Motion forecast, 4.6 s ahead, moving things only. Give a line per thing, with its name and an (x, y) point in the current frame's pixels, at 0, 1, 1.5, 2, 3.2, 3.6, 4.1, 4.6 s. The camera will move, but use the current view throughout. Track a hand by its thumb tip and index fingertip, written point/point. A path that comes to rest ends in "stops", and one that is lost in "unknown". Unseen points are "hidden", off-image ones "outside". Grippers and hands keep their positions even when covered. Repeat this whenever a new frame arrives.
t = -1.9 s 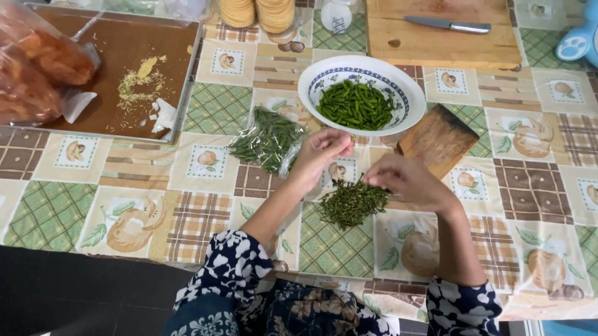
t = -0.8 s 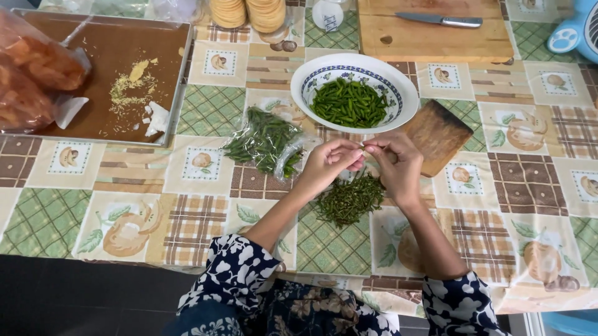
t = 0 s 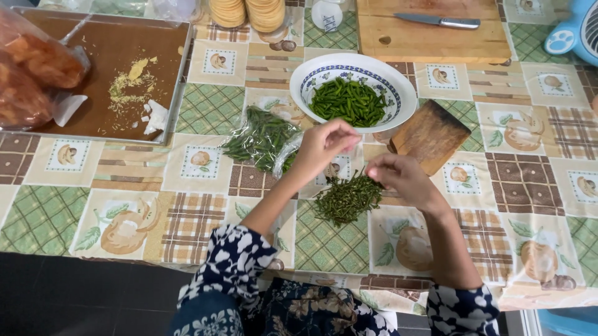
small green chili: hidden hidden (308, 157) (340, 144) (353, 158) (355, 160) (346, 151) hidden
left hand: (354, 141)/(355, 138) (278, 103)/(278, 90) (294, 110)/(299, 104) (344, 150)/(346, 139) (350, 159)/(354, 151) (351, 161)/(354, 155) (341, 148)/(345, 143) (321, 92)/(311, 63)
right hand: (371, 174)/(367, 172) (291, 156)/(292, 156) (325, 153)/(317, 151) (360, 149)/(355, 145) (360, 163)/(358, 156) (359, 152)/(359, 152) (376, 171)/(373, 171) (357, 166)/(355, 157)

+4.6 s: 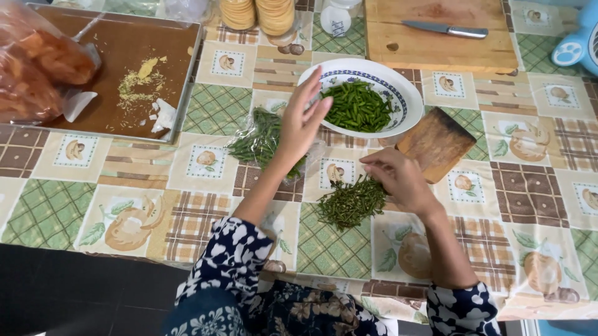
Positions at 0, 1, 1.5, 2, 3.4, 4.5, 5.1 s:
small green chili: hidden hidden (360, 150) (349, 145) (363, 162) (362, 165) hidden
left hand: (330, 98)/(321, 69) (291, 108)/(293, 97) (328, 130)/(335, 125) (348, 147)/(355, 148) (359, 165)/(361, 159) (360, 169)/(362, 164) (354, 100)/(353, 77)
right hand: (363, 173)/(360, 163) (299, 163)/(303, 159) (365, 153)/(364, 145) (353, 158)/(351, 150) (379, 152)/(371, 146) (372, 155)/(372, 166) (362, 184)/(353, 176)

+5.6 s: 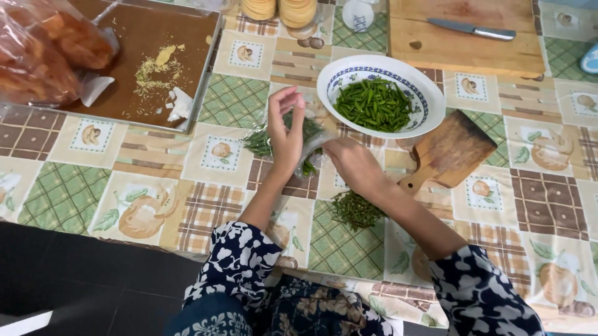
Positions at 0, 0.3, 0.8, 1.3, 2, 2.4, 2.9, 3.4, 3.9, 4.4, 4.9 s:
small green chili: hidden hidden (332, 145) (375, 150) (374, 164) (369, 156) (366, 155) hidden hidden hidden hidden
left hand: (303, 99)/(296, 87) (291, 96)/(287, 85) (311, 105)/(315, 98) (367, 153)/(371, 145) (371, 165)/(375, 159) (367, 161)/(370, 155) (361, 154)/(363, 149) (398, 98)/(393, 68) (300, 101)/(298, 91) (308, 106)/(309, 98) (312, 109)/(316, 104)
right hand: (327, 151)/(323, 148) (314, 146)/(318, 145) (347, 149)/(341, 146) (381, 157)/(383, 148) (380, 168)/(378, 161) (380, 158)/(378, 157) (385, 195)/(381, 188) (387, 178)/(382, 168) (323, 151)/(318, 148) (313, 146)/(311, 147) (327, 152)/(324, 144)

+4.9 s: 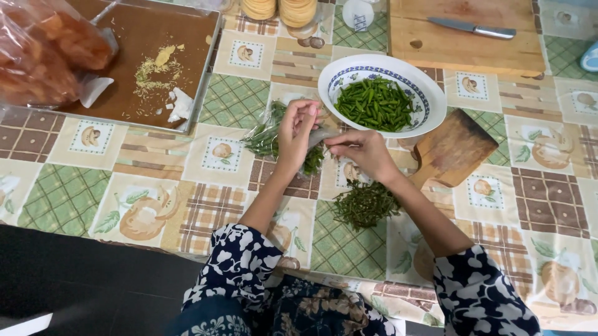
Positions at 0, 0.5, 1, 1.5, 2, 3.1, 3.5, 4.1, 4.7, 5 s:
small green chili: (318, 149) (343, 160) (340, 161) (357, 149) (369, 148) (366, 154) (366, 157) (370, 156) (369, 152) (368, 157)
left hand: (314, 107)/(318, 102) (344, 130)/(350, 125) (345, 130)/(350, 127) (365, 159)/(367, 142) (366, 155)/(369, 145) (370, 161)/(371, 150) (364, 161)/(367, 155) (367, 156)/(368, 150) (364, 155)/(364, 149) (362, 157)/(361, 156)
right hand: (329, 150)/(326, 142) (349, 160)/(348, 152) (348, 161)/(346, 154) (371, 153)/(374, 146) (381, 151)/(387, 143) (377, 156)/(378, 153) (378, 155)/(375, 155) (378, 157)/(374, 158) (378, 159)/(372, 160) (376, 163)/(373, 161)

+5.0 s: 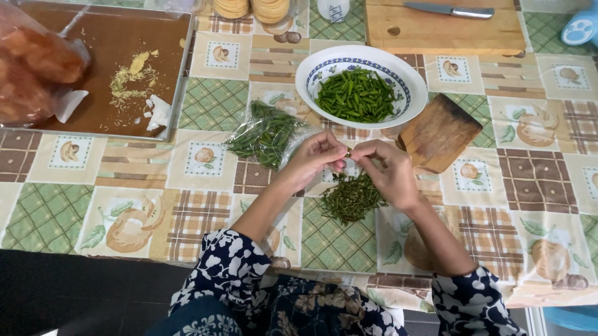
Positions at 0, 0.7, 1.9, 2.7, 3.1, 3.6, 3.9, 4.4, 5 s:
small green chili: hidden (320, 163) (357, 143) hidden hidden hidden hidden hidden hidden
left hand: (343, 152)/(343, 151) (366, 95)/(367, 67) (352, 149)/(354, 145) (365, 97)/(366, 76) (300, 100)/(293, 78) (290, 99)/(295, 91) (291, 100)/(297, 92) (300, 103)/(302, 93) (310, 107)/(311, 95)
right hand: (357, 157)/(353, 155) (364, 177)/(361, 169) (364, 145)/(364, 141) (374, 182)/(369, 173) (327, 164)/(319, 158) (292, 166)/(291, 155) (318, 160)/(312, 158) (344, 147)/(334, 143) (330, 153)/(332, 150)

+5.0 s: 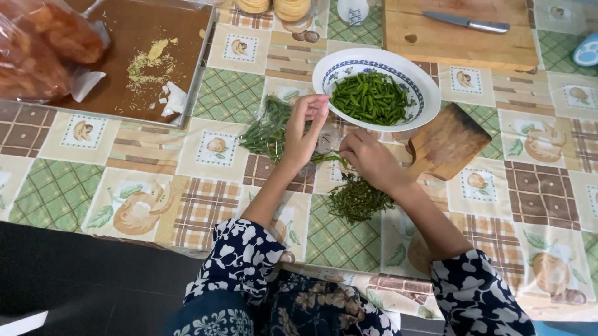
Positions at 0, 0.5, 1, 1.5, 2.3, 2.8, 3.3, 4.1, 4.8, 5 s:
small green chili: hidden hidden hidden hidden hidden hidden hidden (367, 164) (390, 147) (388, 146)
left hand: (327, 105)/(328, 94) (327, 106)/(328, 95) (327, 106)/(328, 95) (329, 110)/(330, 98) (351, 133)/(354, 121) (361, 154)/(364, 149) (362, 118)/(364, 107) (354, 164)/(349, 156) (394, 113)/(398, 93) (384, 154)/(384, 146)
right hand: (340, 153)/(343, 151) (378, 137)/(368, 140) (354, 147)/(351, 142) (348, 155)/(351, 155) (365, 147)/(366, 142) (369, 143)/(370, 140) (384, 183)/(380, 179) (369, 165)/(374, 162) (395, 147)/(395, 146) (395, 146)/(398, 145)

